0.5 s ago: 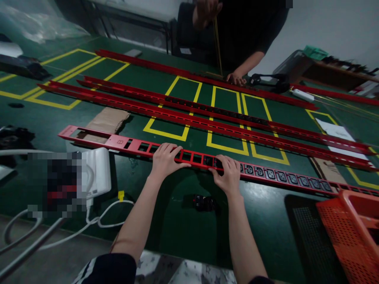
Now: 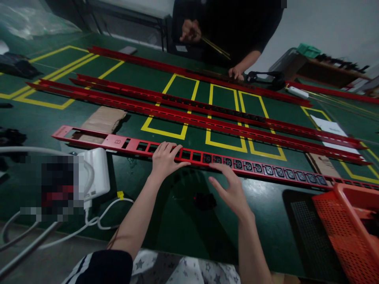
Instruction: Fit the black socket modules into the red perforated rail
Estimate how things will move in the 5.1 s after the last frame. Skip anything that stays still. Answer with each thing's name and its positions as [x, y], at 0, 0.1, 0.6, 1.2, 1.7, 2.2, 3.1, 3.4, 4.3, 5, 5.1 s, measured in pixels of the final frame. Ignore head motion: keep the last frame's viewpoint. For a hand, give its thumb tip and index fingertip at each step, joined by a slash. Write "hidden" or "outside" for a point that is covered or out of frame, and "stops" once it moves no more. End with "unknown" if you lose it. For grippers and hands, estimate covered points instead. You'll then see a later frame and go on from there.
black socket module: [200, 201] [200, 201] [199, 201] [210, 171] [201, 157] [198, 156] stops
right hand: [209, 178]/[207, 168] [200, 196]/[197, 181] [198, 203]/[189, 196] [198, 169]/[204, 164] [197, 160]/[193, 150] [194, 160]/[193, 148] [195, 163]/[193, 150] [197, 165]/[193, 158] [195, 163]/[191, 159] stops

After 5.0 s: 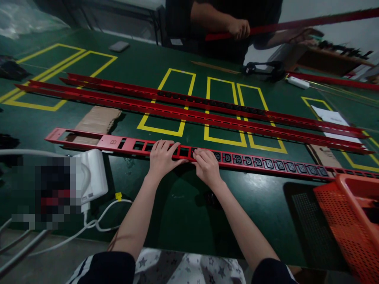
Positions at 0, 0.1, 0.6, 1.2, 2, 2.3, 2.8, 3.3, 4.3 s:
red perforated rail with sockets: [200, 155] [201, 156] [200, 155] [201, 155] [201, 155] [203, 156] [208, 157] stops
black socket module: [195, 153] [195, 153] [194, 153] [194, 153] [195, 153] [198, 154] [203, 155] stops
black socket module: [211, 199] [211, 199] [211, 199] [211, 199] [211, 199] [211, 199] [211, 199] [211, 196] [225, 190]
left hand: [186, 158]/[180, 145] [185, 157]/[180, 145] [185, 157]/[180, 145] [185, 157]/[179, 144] [177, 156]/[169, 143] [180, 157]/[171, 144] [185, 159]/[176, 145] stops
right hand: [195, 159]/[188, 157] [195, 159]/[189, 157] [194, 159]/[188, 158] [194, 159]/[190, 158] [194, 160]/[190, 157] [198, 159]/[194, 156] [204, 161]/[200, 159] [208, 197]/[203, 185] [221, 194]/[227, 186]

